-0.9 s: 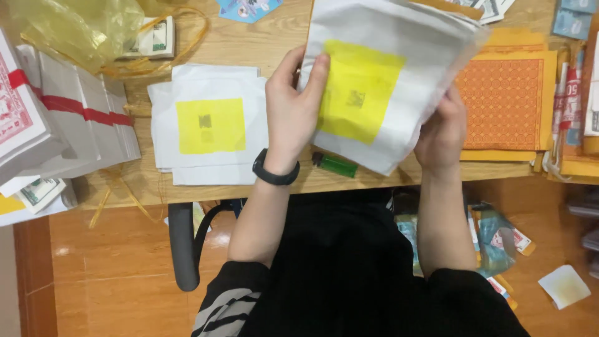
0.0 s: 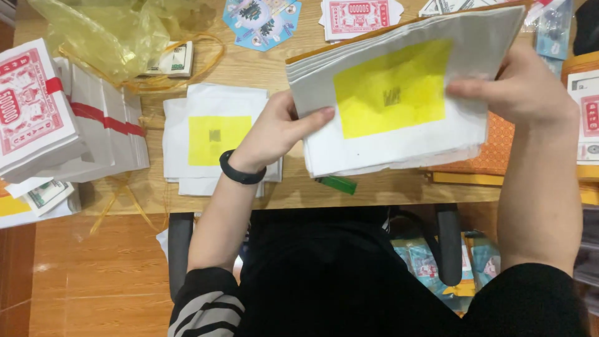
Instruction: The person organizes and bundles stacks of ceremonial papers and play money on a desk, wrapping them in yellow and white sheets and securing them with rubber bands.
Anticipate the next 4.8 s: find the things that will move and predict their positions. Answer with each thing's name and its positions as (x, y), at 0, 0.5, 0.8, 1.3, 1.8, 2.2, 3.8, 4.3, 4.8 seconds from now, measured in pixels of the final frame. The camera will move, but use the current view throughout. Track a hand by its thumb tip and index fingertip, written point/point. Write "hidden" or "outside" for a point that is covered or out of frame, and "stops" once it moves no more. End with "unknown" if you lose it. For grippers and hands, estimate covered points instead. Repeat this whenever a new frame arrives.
stack of white and yellow ceremonial papers with orange patterned cover: (395, 92) (414, 149) (374, 151) (312, 133) (307, 129) (300, 123) (190, 118) (221, 104) (263, 93)
play 100-dollar bills: hidden (466, 21) (466, 21) (449, 39) (460, 45) (476, 32) (178, 119) (208, 118) (265, 108)
blue play banknotes: (257, 17) (257, 17) (257, 17) (257, 17) (257, 17) (257, 17) hidden (227, 66) hidden
left hand: (329, 115)/(332, 109) (318, 144)/(336, 137) (358, 145)/(373, 140) (301, 134)/(308, 121) (297, 129)/(307, 116) (294, 119)/(300, 106) (186, 130)/(186, 117) (215, 120)/(213, 109) (271, 113)/(264, 93)
right hand: (451, 91)/(445, 67) (471, 93)/(440, 91) (416, 73)/(384, 63) (453, 14)/(467, 30) (456, 25)/(468, 21) (494, 22)/(501, 18) unknown

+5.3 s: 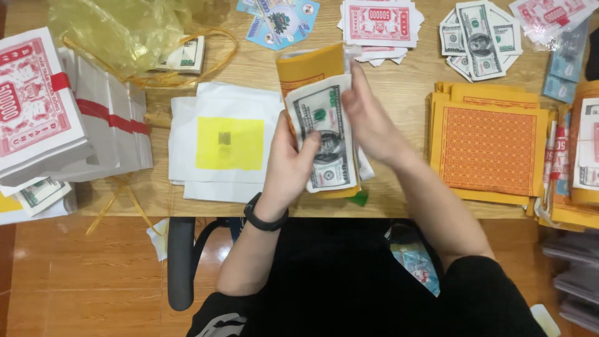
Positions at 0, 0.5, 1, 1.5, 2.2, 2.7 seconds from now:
stack of white and yellow ceremonial papers with orange patterned cover: (320, 117) (290, 113) (291, 100) (323, 110) (344, 131) (317, 121)
play 100-dollar bills: (324, 136) (294, 127) (294, 109) (323, 115) (338, 131) (319, 126)
red and white 500000 ceremonial notes: (379, 22) (369, 19) (370, 37) (371, 149) (378, 157) (339, 131)
left hand: (315, 130)/(308, 108) (287, 124)/(285, 107) (286, 106)/(283, 90) (314, 116)/(312, 96) (335, 127)/(338, 112) (316, 119)/(313, 105)
right hand: (351, 82)/(333, 60) (380, 44)/(368, 12) (380, 26)/(372, 27) (370, 137)/(363, 122) (366, 147)/(346, 130) (340, 205)/(337, 136)

